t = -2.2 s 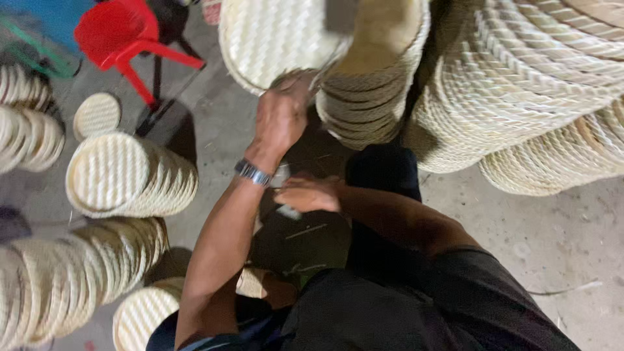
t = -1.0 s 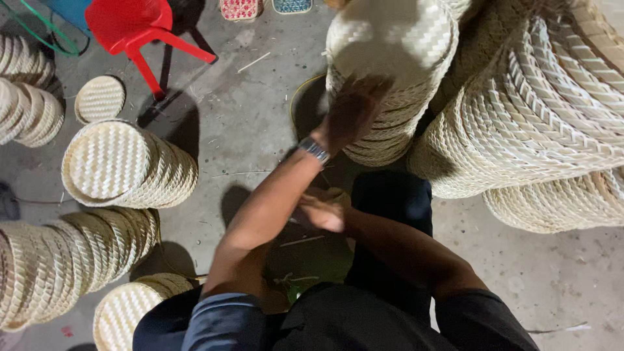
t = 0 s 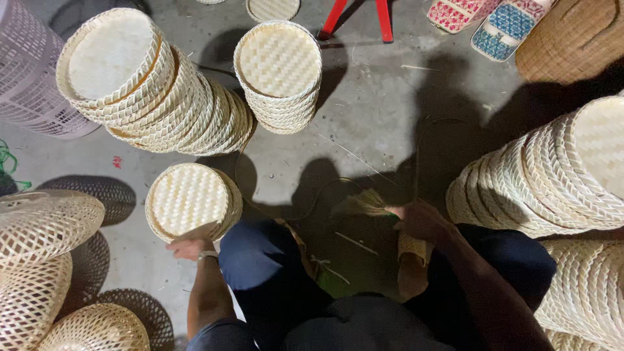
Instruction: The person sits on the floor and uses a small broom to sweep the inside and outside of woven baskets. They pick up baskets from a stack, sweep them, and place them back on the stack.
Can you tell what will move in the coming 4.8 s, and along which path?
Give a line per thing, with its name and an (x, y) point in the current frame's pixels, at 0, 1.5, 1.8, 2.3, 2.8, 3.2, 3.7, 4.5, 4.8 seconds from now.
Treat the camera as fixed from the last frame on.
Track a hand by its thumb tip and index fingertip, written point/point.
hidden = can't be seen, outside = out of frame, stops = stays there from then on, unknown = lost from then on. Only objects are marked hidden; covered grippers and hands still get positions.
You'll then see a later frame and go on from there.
small straw broom with green handle: (372, 205) (382, 159) (352, 186) (511, 126) (392, 126) (363, 186) (361, 205) (363, 228) hidden
round woven bamboo tray: (187, 202) (309, 120) (331, 112) (377, 160) (364, 175) (346, 124) (319, 137) outside outside
left hand: (199, 228)/(179, 239) (261, 157)/(248, 135) (280, 158)/(267, 138) (327, 177)/(303, 153) (343, 185)/(348, 172) (309, 150)/(315, 142) (294, 165)/(296, 163) (607, 182)/outside outside
right hand: (394, 227)/(386, 207) (397, 207)/(392, 178) (414, 219)/(407, 192) (440, 179)/(457, 177) (423, 196)/(437, 167) (392, 235)/(396, 217) (390, 239)/(394, 220) (388, 237)/(382, 217) (392, 242)/(386, 220)

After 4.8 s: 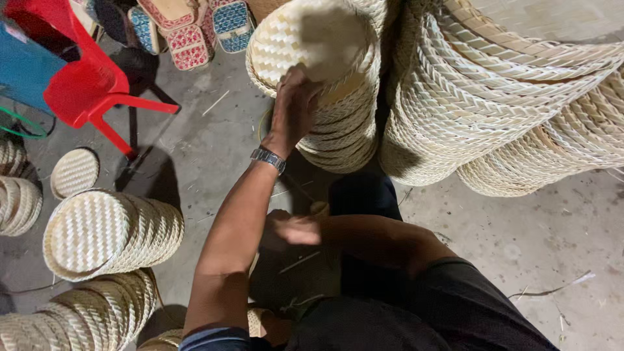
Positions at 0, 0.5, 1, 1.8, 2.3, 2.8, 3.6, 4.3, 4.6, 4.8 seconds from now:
small straw broom with green handle: hidden hidden hidden (242, 228) (232, 240) (138, 261) (123, 264) (168, 158) (115, 209) (195, 188)
round woven bamboo tray: outside outside outside outside outside outside (56, 255) (172, 255) (173, 252) (125, 230)
left hand: (316, 96)/(325, 85) (327, 103)/(337, 90) (256, 152)/(249, 128) outside outside outside (59, 308)/(24, 311) (225, 271)/(190, 246) (171, 265)/(164, 252) (125, 271)/(121, 263)
right hand: (272, 240)/(254, 230) (269, 238)/(250, 228) (276, 231)/(254, 221) (267, 223)/(254, 210) (253, 237)/(242, 226) (180, 256)/(167, 244) (183, 250)/(163, 238) (201, 214)/(209, 203) (189, 223)/(177, 203) (225, 193)/(215, 179)

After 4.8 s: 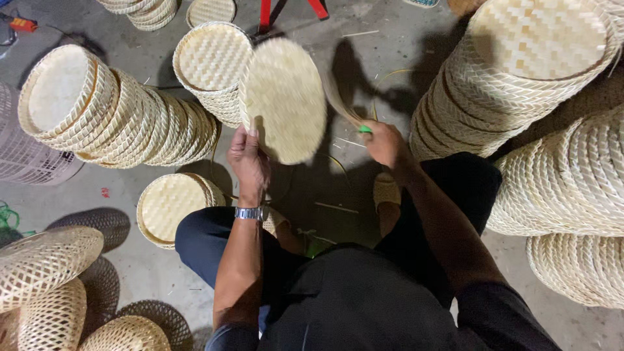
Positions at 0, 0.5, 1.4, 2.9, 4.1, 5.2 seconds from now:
small straw broom with green handle: (343, 105) (412, 60) hidden hidden hidden (335, 168)
round woven bamboo tray: (284, 100) (262, 117) (507, 26) (548, 45) (557, 53) (501, 34)
left hand: (255, 133)/(254, 125) (237, 133)/(239, 124) (464, 86)/(490, 68) (506, 109)/(523, 99) (483, 55)/(490, 29) (163, 167)/(161, 163)
right hand: (364, 126)/(363, 109) (381, 127)/(384, 104) (349, 184)/(338, 171) (341, 185)/(329, 174) (350, 180)/(336, 169) (370, 180)/(354, 170)

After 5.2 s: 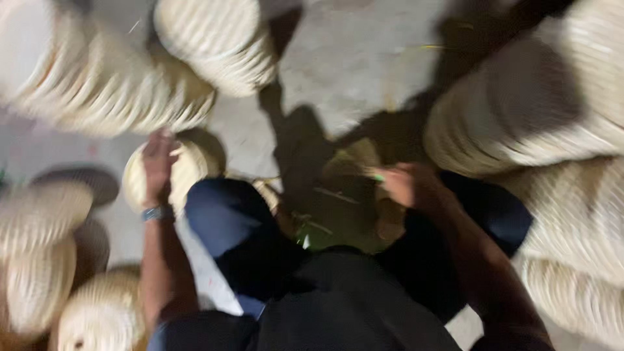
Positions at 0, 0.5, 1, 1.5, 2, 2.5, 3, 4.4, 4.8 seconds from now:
small straw broom with green handle: (359, 166) (336, 163) (338, 160) (336, 163) (342, 161) (346, 154) (346, 154) (157, 95) (280, 34)
round woven bamboo tray: (161, 175) (161, 175) (169, 172) (174, 180) (179, 189) (173, 191) (183, 188) (256, 175) (256, 175)
round woven bamboo tray: hidden hidden hidden hidden hidden hidden hidden (154, 102) (184, 88)
left hand: (169, 139)/(166, 132) (213, 191)/(192, 180) (204, 191)/(199, 190) (207, 199)/(201, 200) (211, 198)/(206, 200) (165, 219)/(150, 224) (175, 224)/(160, 229) (123, 133)/(102, 116) (142, 132)/(132, 113)
right hand: (395, 186)/(379, 171) (362, 175)/(359, 161) (363, 172)/(358, 159) (364, 174)/(358, 160) (375, 172)/(371, 156) (379, 170)/(375, 155) (378, 169)/(374, 155) (221, 115)/(208, 91) (283, 96)/(289, 95)

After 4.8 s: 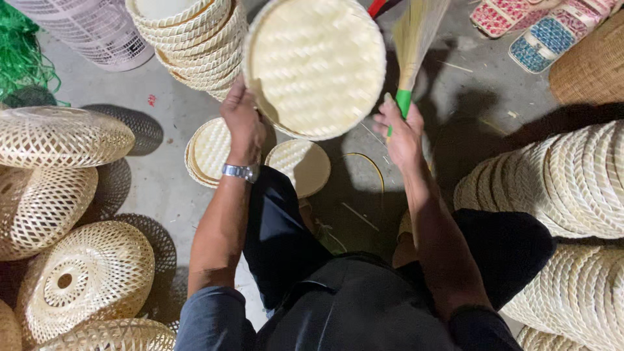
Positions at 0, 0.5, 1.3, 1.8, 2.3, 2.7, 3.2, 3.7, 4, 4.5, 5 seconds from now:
small straw broom with green handle: (411, 54) (436, 42) (382, 168) hidden hidden hidden (414, 177) (404, 176) (471, 116) (437, 76) (498, 143)
round woven bamboo tray: (297, 168) (297, 168) (297, 168) (297, 168) (297, 168) (297, 168) (297, 168) (305, 166) (362, 134) (384, 99) (380, 86)
round woven bamboo tray: (314, 64) (361, 69) (377, 59) outside outside outside stops
left hand: (254, 86)/(252, 69) (356, 132)/(363, 108) (362, 80)/(364, 65) (601, 197)/outside (611, 211)/outside (593, 190)/outside (319, 156)/(314, 152) (316, 189)/(315, 187) (352, 132)/(357, 128) (357, 103)/(361, 91) (342, 89)/(350, 78)
right hand: (389, 101)/(391, 103) (410, 92)/(419, 74) (386, 186)/(381, 166) (389, 203)/(388, 189) (395, 210)/(393, 196) (397, 211)/(395, 199) (419, 206)/(417, 197) (416, 196)/(414, 193) (458, 165)/(470, 148) (440, 155)/(448, 134) (431, 177)/(460, 162)

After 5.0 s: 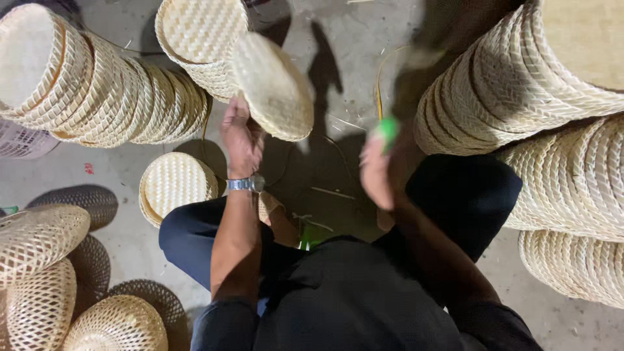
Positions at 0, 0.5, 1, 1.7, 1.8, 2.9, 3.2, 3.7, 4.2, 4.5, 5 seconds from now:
small straw broom with green handle: (405, 88) (344, 161) (341, 160) (338, 158) (337, 157) (324, 147) (334, 146) (268, 120) (186, 152) (189, 115) outside
round woven bamboo tray: (272, 86) (386, 17) (618, 26) (595, 19) (595, 19) hidden hidden hidden hidden hidden hidden
round woven bamboo tray: (175, 186) (175, 186) (175, 186) (175, 186) (175, 186) (175, 186) (159, 178) (127, 154) (135, 94) (152, 75) (180, 68)
left hand: (240, 105)/(242, 91) (359, 96)/(380, 77) (532, 91)/(573, 81) (484, 88)/(509, 65) (400, 90)/(423, 66) (207, 202)/(183, 196) (196, 193)/(191, 187) (103, 178)/(109, 169) (103, 127)/(107, 119) (112, 115)/(113, 105) (220, 130)/(224, 114)
right hand: (362, 147)/(380, 122) (367, 180)/(357, 163) (352, 177)/(345, 165) (356, 178)/(346, 157) (359, 176)/(349, 154) (356, 158)/(349, 140) (366, 157)/(359, 142) (312, 139)/(303, 120) (241, 156)/(224, 136) (257, 142)/(234, 116) (365, 44)/(384, 1)

